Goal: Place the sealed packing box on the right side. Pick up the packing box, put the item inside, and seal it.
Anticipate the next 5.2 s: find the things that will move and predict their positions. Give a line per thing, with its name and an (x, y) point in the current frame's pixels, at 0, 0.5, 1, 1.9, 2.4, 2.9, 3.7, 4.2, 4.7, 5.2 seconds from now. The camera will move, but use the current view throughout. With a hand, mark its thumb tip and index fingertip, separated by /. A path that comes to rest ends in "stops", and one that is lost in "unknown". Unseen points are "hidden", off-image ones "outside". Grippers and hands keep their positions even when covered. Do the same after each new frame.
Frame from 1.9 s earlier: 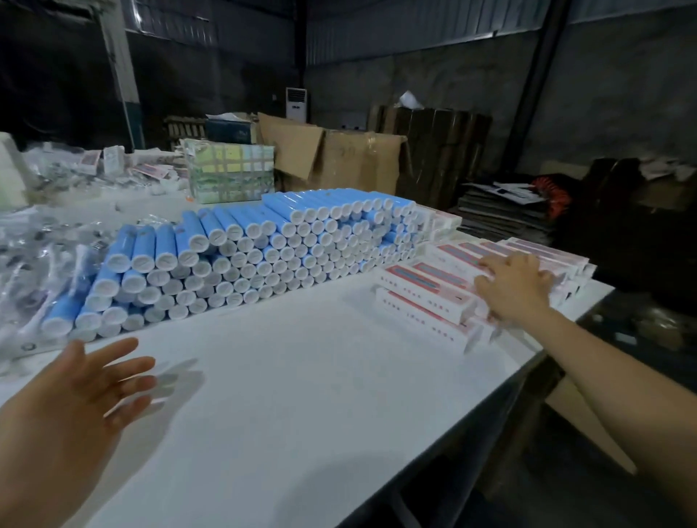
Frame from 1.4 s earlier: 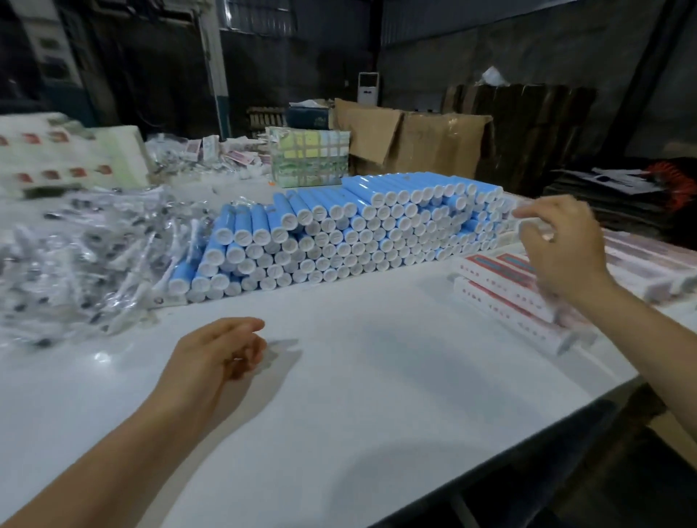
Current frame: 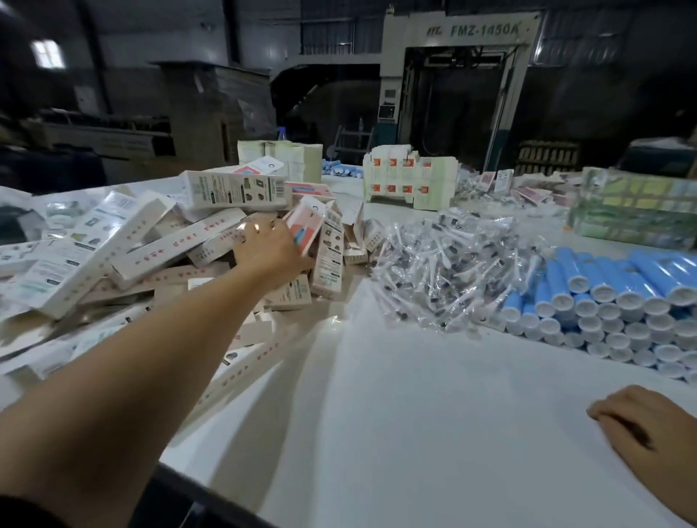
white and red toothbrush box: (259, 223) (347, 207) (535, 360) (560, 412) (552, 409) (558, 394) (539, 401) (543, 398) (548, 395) (575, 398)
plastic-wrapped brush head: hidden hidden hidden hidden hidden hidden hidden hidden (645, 269) (686, 393)
left hand: (311, 262)/(281, 228) (362, 236)/(351, 217) (553, 402)/(549, 336) (621, 452)/(591, 378) (609, 442)/(582, 375) (616, 420)/(569, 353) (599, 420)/(562, 363) unknown
right hand: (606, 429)/(585, 422) (594, 418)/(583, 424) (615, 416)/(596, 386) (696, 267)/(675, 271) (639, 260)/(648, 269) outside (516, 283)/(503, 286) unknown

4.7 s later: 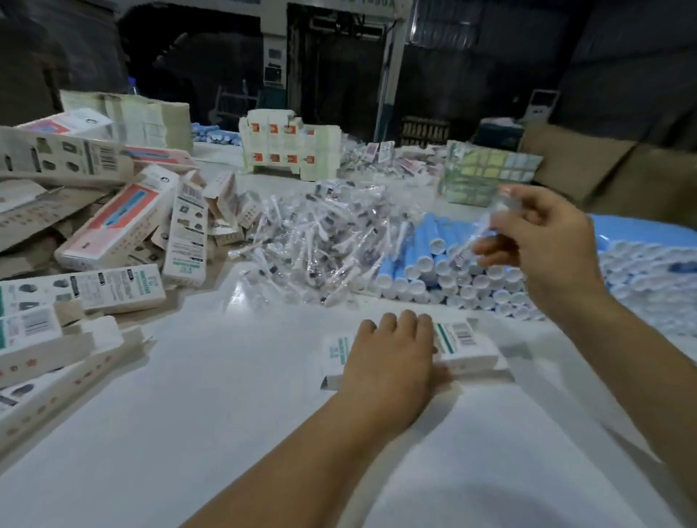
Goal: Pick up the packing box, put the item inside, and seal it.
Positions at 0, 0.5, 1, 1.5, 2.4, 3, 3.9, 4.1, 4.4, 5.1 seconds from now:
white and red toothbrush box: (414, 354) (434, 353) (423, 348) (424, 347) (427, 357) (438, 360) (436, 360) (440, 362) (433, 354) (438, 343)
plastic-wrapped brush head: (481, 229) (512, 331) hidden hidden hidden hidden hidden hidden hidden hidden
left hand: (449, 362)/(426, 313) (470, 370)/(440, 313) (461, 366)/(432, 308) (457, 360)/(426, 305) (471, 384)/(440, 328) (488, 382)/(454, 325) (490, 378)/(451, 326) (486, 388)/(454, 331) (487, 381)/(453, 323) (497, 354)/(458, 294)
right hand: (493, 212)/(499, 191) (523, 324)/(536, 333) (512, 316)/(488, 305) (509, 343)/(511, 332) (494, 346)/(490, 343) (503, 346)/(490, 328) (515, 343)/(501, 321) (524, 345)/(507, 318) (501, 349)/(500, 316) (514, 341)/(500, 312)

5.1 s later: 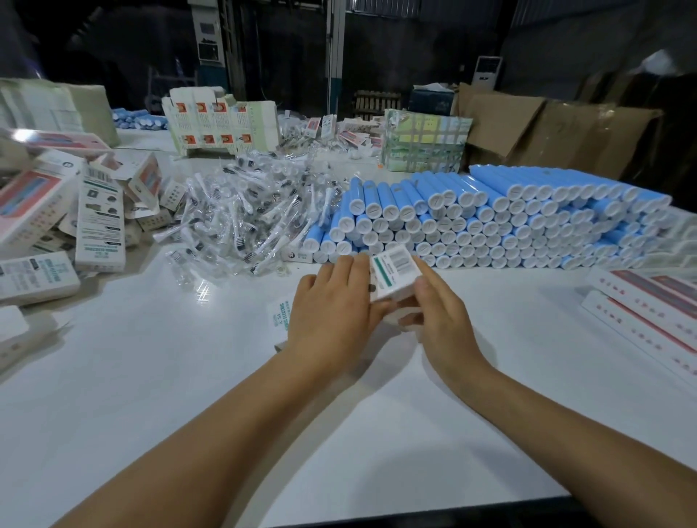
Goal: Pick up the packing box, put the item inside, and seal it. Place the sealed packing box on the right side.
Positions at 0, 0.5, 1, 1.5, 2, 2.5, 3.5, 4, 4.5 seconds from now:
white and red toothbrush box: (348, 292) (329, 299) (335, 285) (602, 239) outside hidden hidden hidden hidden
white and red toothbrush box: hidden hidden hidden hidden hidden hidden outside outside (344, 317)
left hand: (396, 292)/(364, 245) (296, 261)/(334, 267) (311, 264)/(336, 267) (327, 260)/(355, 276) (366, 291)/(380, 297) (395, 324)/(407, 335) outside (33, 301)/outside (391, 326)/(380, 279)
right hand: (412, 280)/(403, 257) (364, 309)/(361, 276) (350, 315)/(357, 279) (621, 258)/(637, 235) outside (427, 269)/(421, 278) (390, 316)/(376, 316) (381, 320)/(366, 320) (432, 281)/(422, 275)

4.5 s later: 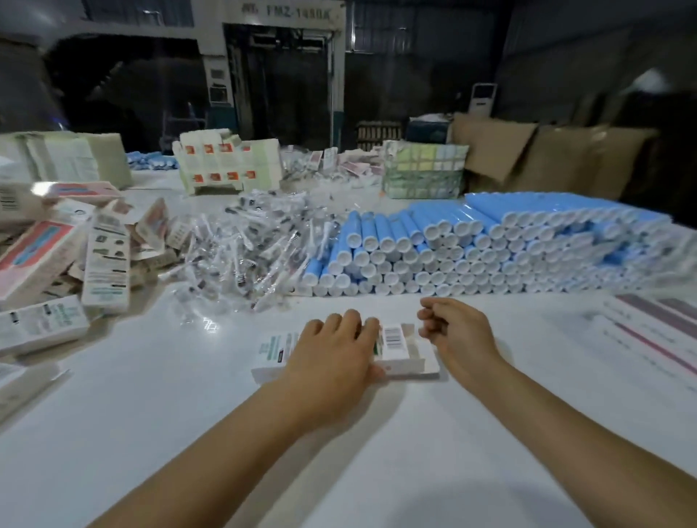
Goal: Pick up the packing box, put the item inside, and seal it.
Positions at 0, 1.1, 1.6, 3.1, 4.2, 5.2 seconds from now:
white and red toothbrush box: (343, 354) (340, 367) (339, 352) (338, 361) (329, 335) (336, 355)
left hand: (391, 362)/(378, 313) (386, 371)/(376, 326) (385, 346)/(365, 299) (371, 357)/(364, 321) (374, 321)/(347, 273) (381, 366)/(360, 317)
right hand: (432, 312)/(421, 306) (406, 208)/(415, 198) (472, 286)/(519, 259) (274, 250)/(255, 238) (422, 316)/(416, 304) (397, 327)/(395, 323)

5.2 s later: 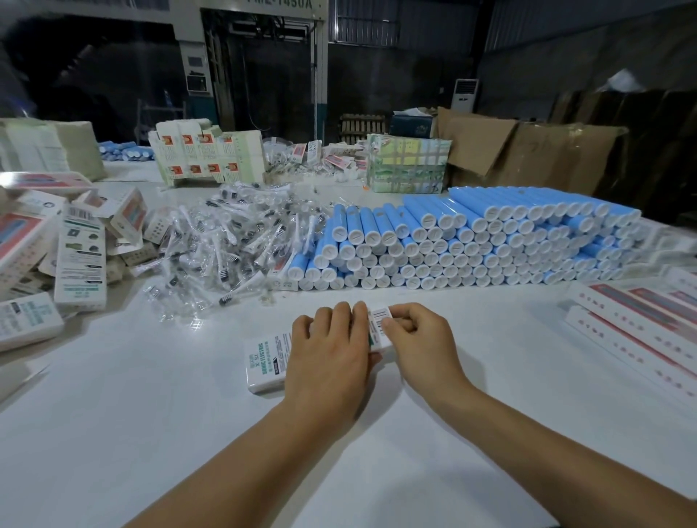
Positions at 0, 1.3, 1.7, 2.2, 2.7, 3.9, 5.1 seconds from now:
white and red toothbrush box: (321, 348) (322, 349) (328, 345) (330, 348) (322, 348) (323, 344) (319, 332)
left hand: (367, 359)/(346, 311) (371, 374)/(353, 313) (380, 365)/(351, 310) (384, 366)/(356, 313) (378, 354)/(354, 306) (353, 365)/(341, 302) (280, 290)/(320, 296)
right hand: (382, 319)/(380, 316) (382, 319)/(385, 288) (394, 310)/(370, 308) (397, 316)/(381, 303) (386, 322)/(384, 294) (394, 320)/(372, 315) (328, 347)/(327, 307)

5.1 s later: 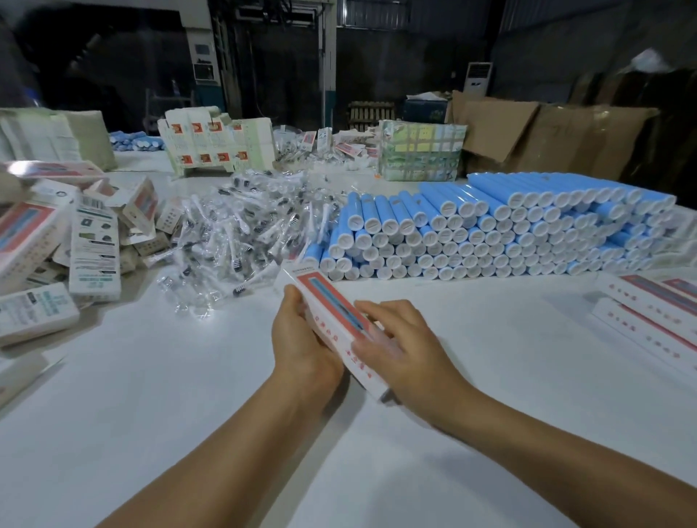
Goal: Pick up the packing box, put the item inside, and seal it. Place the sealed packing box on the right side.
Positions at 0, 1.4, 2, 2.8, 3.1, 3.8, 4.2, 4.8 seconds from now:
white and red toothbrush box: (28, 231) (28, 231) (28, 231) (43, 227) (28, 172) (334, 349) (340, 334) (343, 347)
left hand: (297, 281)/(337, 286) (365, 318)/(372, 315) unknown
right hand: (349, 340)/(347, 298) (536, 274)/(525, 274) (385, 350)/(377, 351) (376, 342)/(371, 342) (376, 353)/(363, 349) (399, 312)/(388, 305) (402, 305)/(394, 307) (480, 182)/(484, 178)

